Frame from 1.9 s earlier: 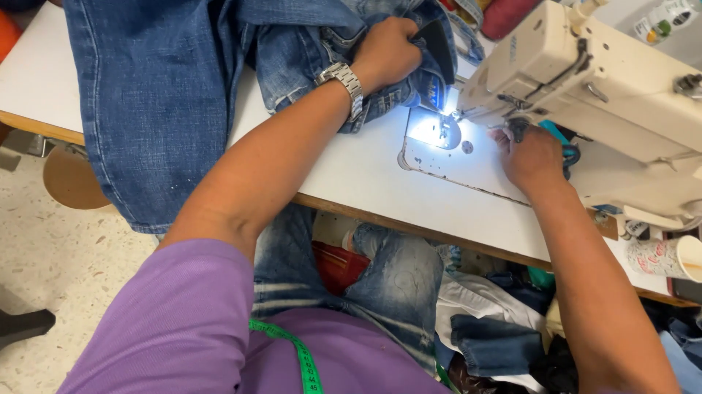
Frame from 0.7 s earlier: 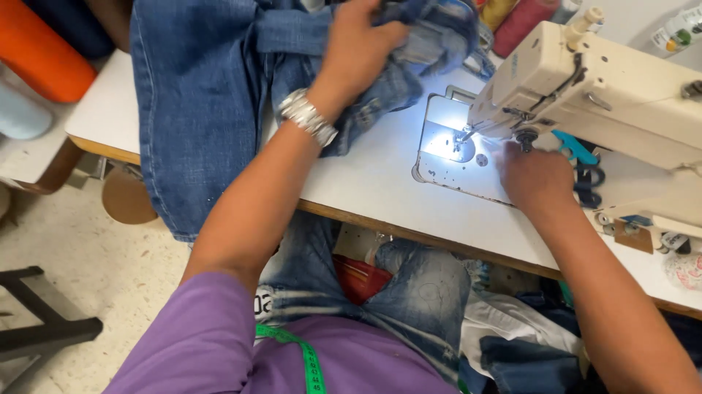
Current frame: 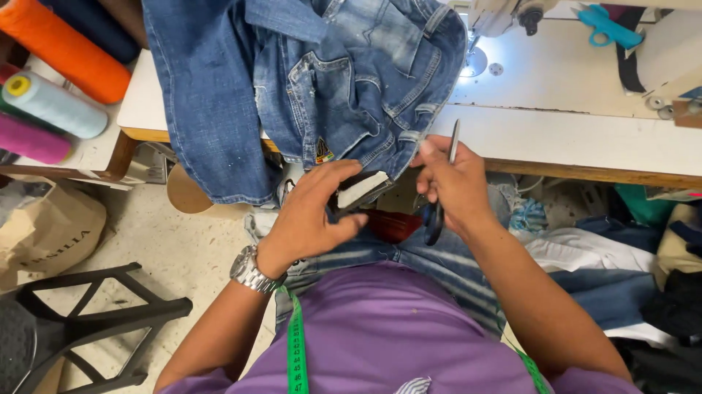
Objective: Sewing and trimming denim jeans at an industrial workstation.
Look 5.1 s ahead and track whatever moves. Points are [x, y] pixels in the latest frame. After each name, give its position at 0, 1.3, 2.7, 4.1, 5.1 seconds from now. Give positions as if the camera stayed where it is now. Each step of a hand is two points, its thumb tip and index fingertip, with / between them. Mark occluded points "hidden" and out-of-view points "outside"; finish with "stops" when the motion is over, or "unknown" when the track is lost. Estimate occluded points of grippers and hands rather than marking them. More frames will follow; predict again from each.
blue denim jeans: [307, 88] [312, 110] [308, 104] [310, 86] [307, 93]
scissors with black and blue handles: [444, 186] [448, 189] [434, 166] hidden hidden
left hand: [357, 214]/[361, 170] [396, 179]/[404, 163] [376, 164]/[395, 141] [381, 156]/[409, 135] [375, 165]/[404, 141]
right hand: [424, 145]/[423, 145] [434, 162]/[426, 170] [410, 157]/[416, 152] [408, 135]/[417, 135] [445, 162]/[445, 160]

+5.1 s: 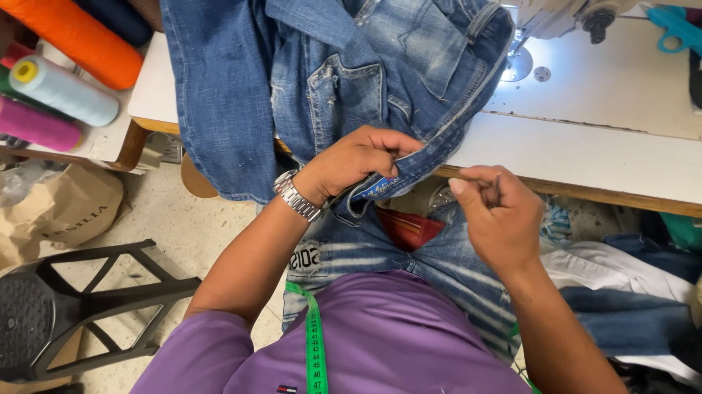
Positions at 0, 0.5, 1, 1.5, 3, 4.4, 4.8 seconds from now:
blue denim jeans: [324, 88] [319, 75] [319, 69] [322, 66] [336, 88] hidden [457, 164]
scissors with black and blue handles: hidden [474, 158] [468, 160] [498, 179] [574, 157] hidden hidden
left hand: [393, 172]/[426, 146] [425, 163]/[441, 115] [436, 145]/[456, 115] [444, 120]/[446, 124] [414, 158]/[445, 139] unknown
right hand: [471, 174]/[470, 172] [454, 121]/[466, 97] [450, 132]/[453, 139] [483, 146]/[479, 161] [539, 109]/[541, 95] unknown

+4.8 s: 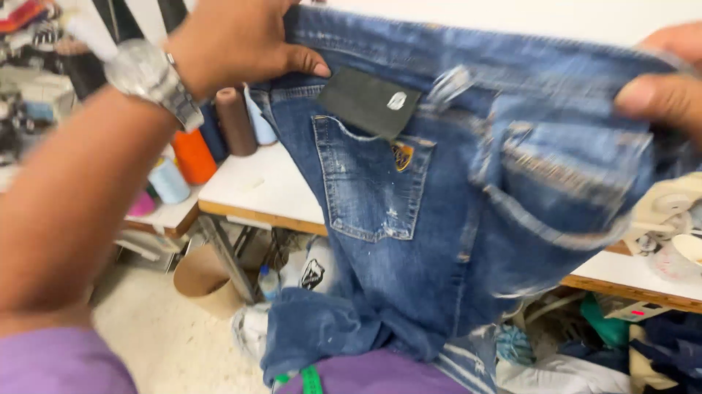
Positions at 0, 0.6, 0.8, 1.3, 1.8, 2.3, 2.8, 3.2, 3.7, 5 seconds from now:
blue denim jeans: [444, 197] [380, 258] [377, 268] [366, 264] [371, 260] [374, 253] [373, 251] [373, 252] [372, 251] [374, 246]
right hand: [621, 93]/[614, 92] [437, 196]/[437, 184] [425, 198]/[430, 188] [388, 242]/[391, 228] [417, 254]/[422, 254] [407, 258]/[403, 258] [412, 263]/[409, 258] [423, 252]/[421, 252] [408, 255]/[405, 257] [414, 266]/[407, 260]

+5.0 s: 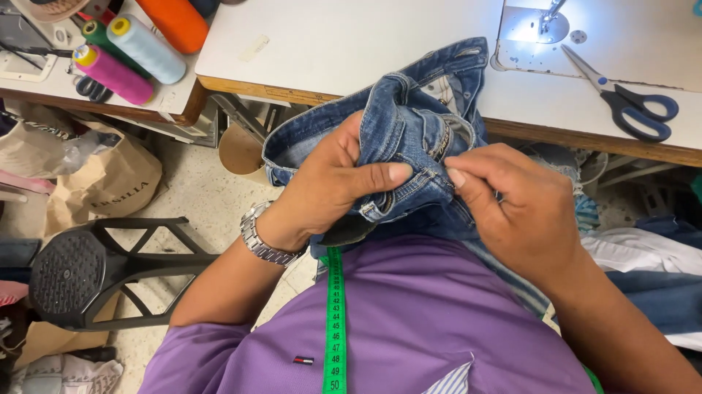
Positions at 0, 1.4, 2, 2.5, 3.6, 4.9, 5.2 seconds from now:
blue denim jeans: [400, 148] [396, 155] [401, 158] [399, 156] [407, 169] [400, 170] [397, 168]
left hand: [408, 173]/[409, 136] [411, 187]/[403, 150] [419, 206]/[423, 201] [417, 214]/[430, 192] [406, 244]/[407, 232] [403, 233]/[395, 225] [395, 227]/[397, 216]
right hand: [457, 174]/[448, 164] [486, 157]/[481, 154] [468, 195]/[463, 184] [469, 194]/[460, 180] [477, 202]/[465, 187] [469, 213]/[476, 212] [482, 216]/[477, 208]

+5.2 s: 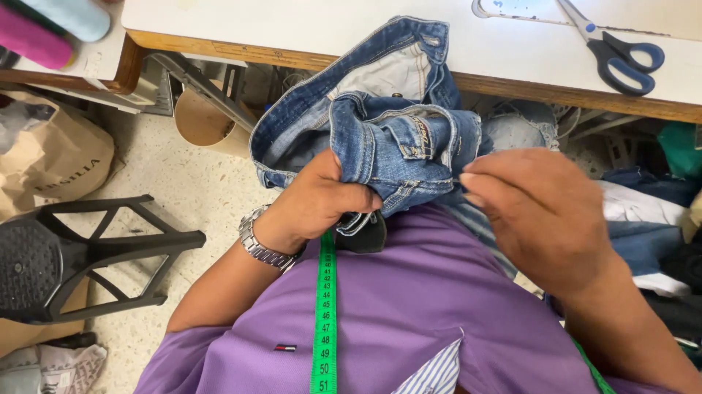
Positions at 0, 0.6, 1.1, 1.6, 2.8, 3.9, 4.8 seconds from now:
scissors with black and blue handles: [605, 44] [605, 44] [605, 44] [605, 44] [599, 33] [537, 195] [518, 202]
left hand: [379, 204]/[381, 192] [376, 204]/[376, 189] [377, 206]/[380, 190] [397, 166]/[394, 173] [414, 191]/[400, 155] [430, 181]/[414, 142] [429, 197]/[422, 155]
right hand: [477, 190]/[471, 182] [492, 175]/[487, 175] [484, 170]/[479, 169] [457, 163]/[453, 153] [607, 18]/[616, 23] [501, 180]/[495, 183] [475, 201]/[477, 191]

